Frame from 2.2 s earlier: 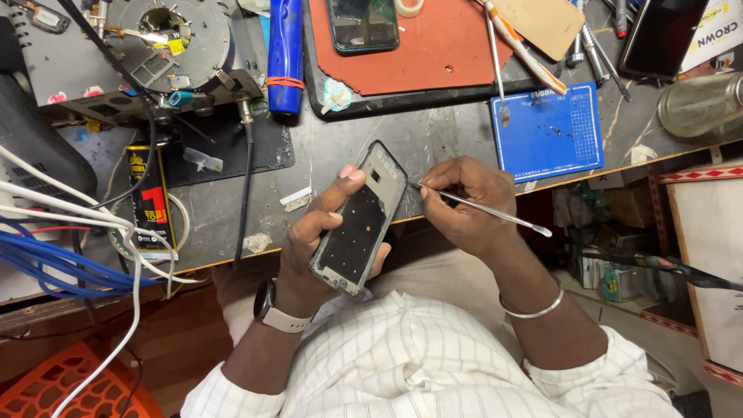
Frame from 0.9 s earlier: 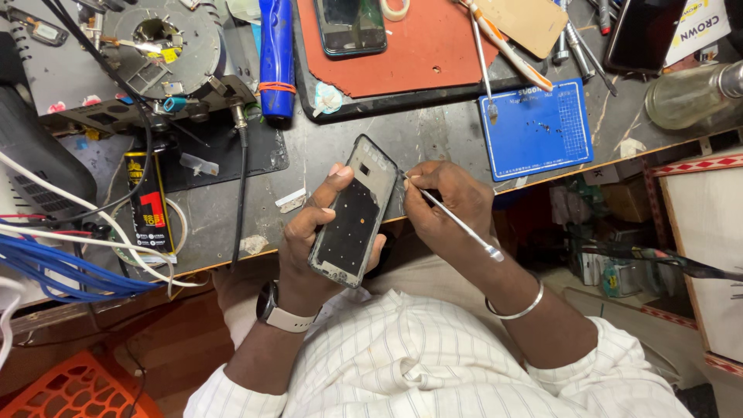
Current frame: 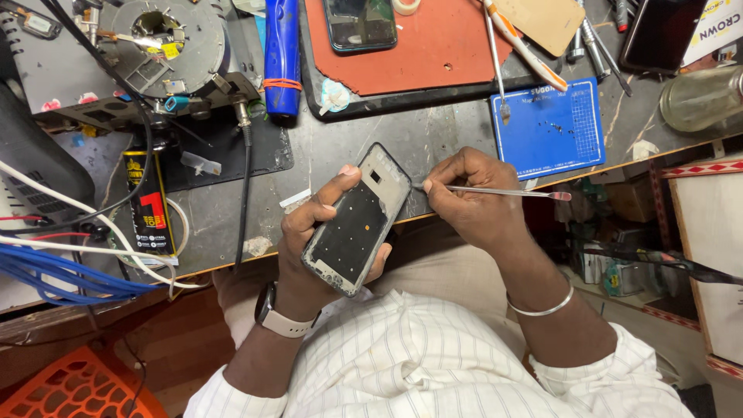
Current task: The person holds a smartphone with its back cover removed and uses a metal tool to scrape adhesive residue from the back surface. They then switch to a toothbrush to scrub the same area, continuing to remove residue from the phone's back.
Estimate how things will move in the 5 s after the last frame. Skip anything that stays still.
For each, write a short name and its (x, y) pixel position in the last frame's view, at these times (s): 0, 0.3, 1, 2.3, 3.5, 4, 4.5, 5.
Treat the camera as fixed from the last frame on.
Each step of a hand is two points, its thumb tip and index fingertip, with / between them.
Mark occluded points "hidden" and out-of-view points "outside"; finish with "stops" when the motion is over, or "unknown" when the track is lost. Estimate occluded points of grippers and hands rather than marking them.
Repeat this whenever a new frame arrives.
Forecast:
smartphone frame with exposed black and silver panel: (358, 219) (359, 225) (353, 220) (347, 215) (322, 202) stops
thin metal scraping tool: (492, 192) (483, 199) (495, 196) (464, 158) (461, 235) (451, 233) (428, 224) (446, 236)
left hand: (390, 247)/(330, 209) (394, 253)/(332, 211) (389, 247)/(326, 202) (376, 240)/(318, 187) (305, 197)/(305, 154) (306, 193)/(307, 155) stops
right hand: (429, 182)/(442, 185) (427, 179)/(440, 182) (430, 186)/(444, 189) (401, 148)/(410, 142) (409, 211)/(423, 207) (398, 206)/(408, 206) (380, 203)/(390, 198) (397, 215)/(407, 210)

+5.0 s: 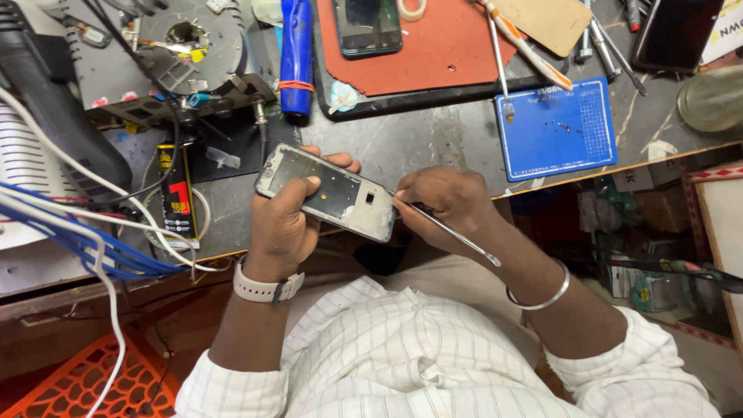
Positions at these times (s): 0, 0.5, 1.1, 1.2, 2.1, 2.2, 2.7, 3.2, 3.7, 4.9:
thin metal scraping tool: (443, 228) (408, 207) (415, 214) (404, 210) (414, 205) (412, 206) (404, 211) (401, 200) (393, 187) (428, 137)
right hand: (397, 207)/(406, 202) (362, 189)/(367, 183) (370, 195)/(380, 191) (360, 191)/(368, 186) (360, 184)/(370, 182) (358, 184)/(368, 182) (355, 185)/(361, 182) (349, 182)/(354, 177) (340, 176)/(344, 171) (359, 130)/(364, 121)

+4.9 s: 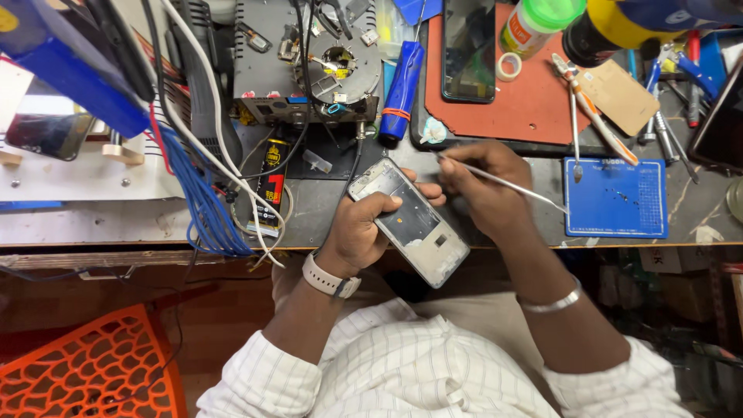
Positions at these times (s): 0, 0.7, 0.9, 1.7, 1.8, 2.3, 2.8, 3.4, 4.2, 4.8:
smartphone frame with exposed black and silver panel: (409, 222) (408, 221) (404, 221) (389, 232) (386, 232) (398, 226) (406, 238) (431, 243) (448, 228) (436, 182)
thin metal scraping tool: (505, 183) (509, 205) (507, 207) (517, 233) (489, 222) (481, 184) stops
left hand: (390, 203)/(411, 177) (390, 202)/(409, 173) (388, 203)/(406, 173) (368, 195)/(404, 182) (365, 195)/(400, 179) (376, 193)/(400, 170) (372, 197)/(396, 163) (414, 218)/(409, 163) (431, 258)/(442, 213) (441, 245)/(439, 221)
right hand: (446, 166)/(451, 159) (461, 179)/(455, 167) (466, 177)/(459, 168) (512, 263)/(511, 276) (505, 263)/(510, 264) (477, 253)/(476, 232) (468, 267)/(454, 255) (471, 290)/(451, 275) (467, 289)/(456, 270) (462, 227)/(459, 216)

